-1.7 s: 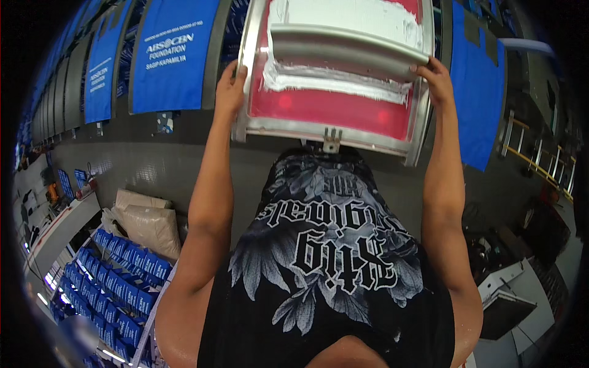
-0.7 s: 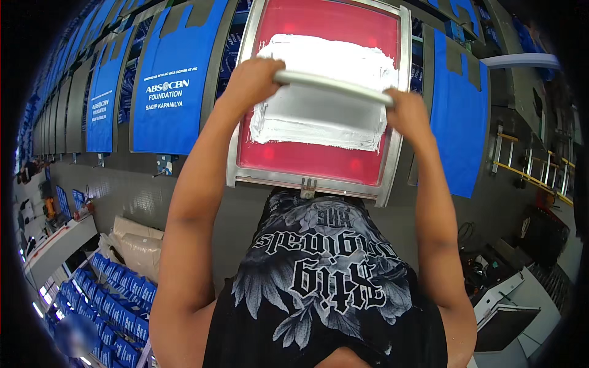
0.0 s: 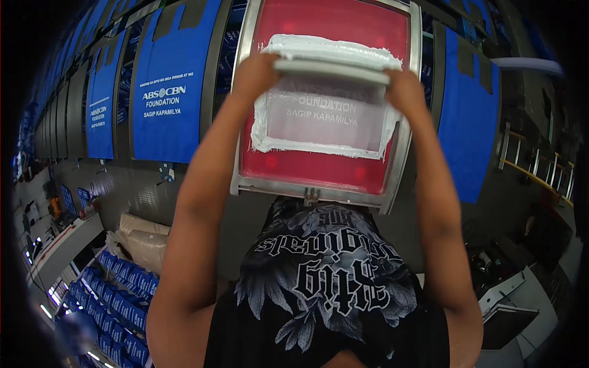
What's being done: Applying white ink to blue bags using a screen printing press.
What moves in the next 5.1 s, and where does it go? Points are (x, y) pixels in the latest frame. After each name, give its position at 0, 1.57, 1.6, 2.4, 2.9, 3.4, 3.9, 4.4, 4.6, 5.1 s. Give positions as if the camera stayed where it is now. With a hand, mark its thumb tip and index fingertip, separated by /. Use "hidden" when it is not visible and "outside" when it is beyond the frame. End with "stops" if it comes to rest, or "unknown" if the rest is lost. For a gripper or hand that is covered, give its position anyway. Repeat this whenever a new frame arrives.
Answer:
metal-handled squeegee: (329, 72) (330, 81) (330, 70) (322, 34) (307, 153) (313, 142) (330, 95) (315, 168) (327, 84) (327, 92)
left hand: (280, 77)/(279, 63) (278, 100)/(278, 85) (284, 82)/(280, 67) (320, 205)/(316, 216) (315, 194)/(308, 210) (309, 202)/(295, 199) (272, 92)/(276, 81) (263, 168)/(269, 155) (276, 87)/(277, 75) (275, 95)/(279, 81)
right hand: (393, 93)/(384, 76) (388, 115)/(381, 99) (391, 97)/(384, 82) (374, 49)/(361, 32) (357, 167)/(351, 150) (371, 157)/(367, 144) (393, 112)/(385, 97) (373, 180)/(365, 164) (383, 100)/(375, 87) (384, 111)/(375, 93)

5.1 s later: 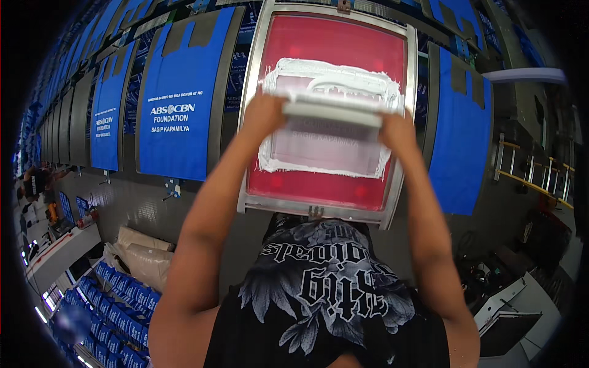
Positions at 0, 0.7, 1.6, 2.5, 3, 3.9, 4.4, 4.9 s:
red printing screen with metal frame: (329, 110) (329, 110) (325, 114) (337, 118) (450, 151) (448, 157) (456, 158) (456, 151)
metal-handled squeegee: (331, 114) (337, 75) (317, 139) (331, 138) (450, 174) (449, 161) (446, 182) (459, 135)
left hand: (282, 116)/(286, 103) (292, 78)/(289, 64) (322, 225)/(317, 238) (234, 153)/(231, 144) (391, 170)/(379, 158) (399, 161)/(383, 151) (417, 183)/(414, 161) (433, 135)/(439, 125)
right hand: (384, 132)/(376, 115) (389, 91)/(380, 79) (370, 153)/(354, 133) (382, 147)/(383, 136) (483, 189)/(483, 180) (483, 174)/(481, 164) (482, 193)/(481, 180) (480, 149)/(477, 138)

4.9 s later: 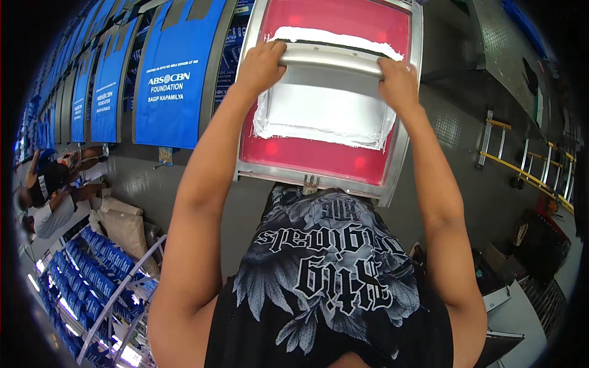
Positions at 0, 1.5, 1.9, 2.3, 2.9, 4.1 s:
metal-handled squeegee: (331, 63) (324, 146) (322, 141) (333, 47) (327, 31) (333, 98)
left hand: (279, 68)/(282, 55) (270, 138)/(278, 125) (269, 134)/(276, 119) (288, 50)/(283, 36) (317, 194)/(312, 205) (242, 122)/(234, 122)
right hand: (387, 83)/(380, 69) (382, 156)/(373, 138) (386, 153)/(376, 135) (392, 66)/(380, 54) (378, 41)/(368, 31) (386, 119)/(387, 110)

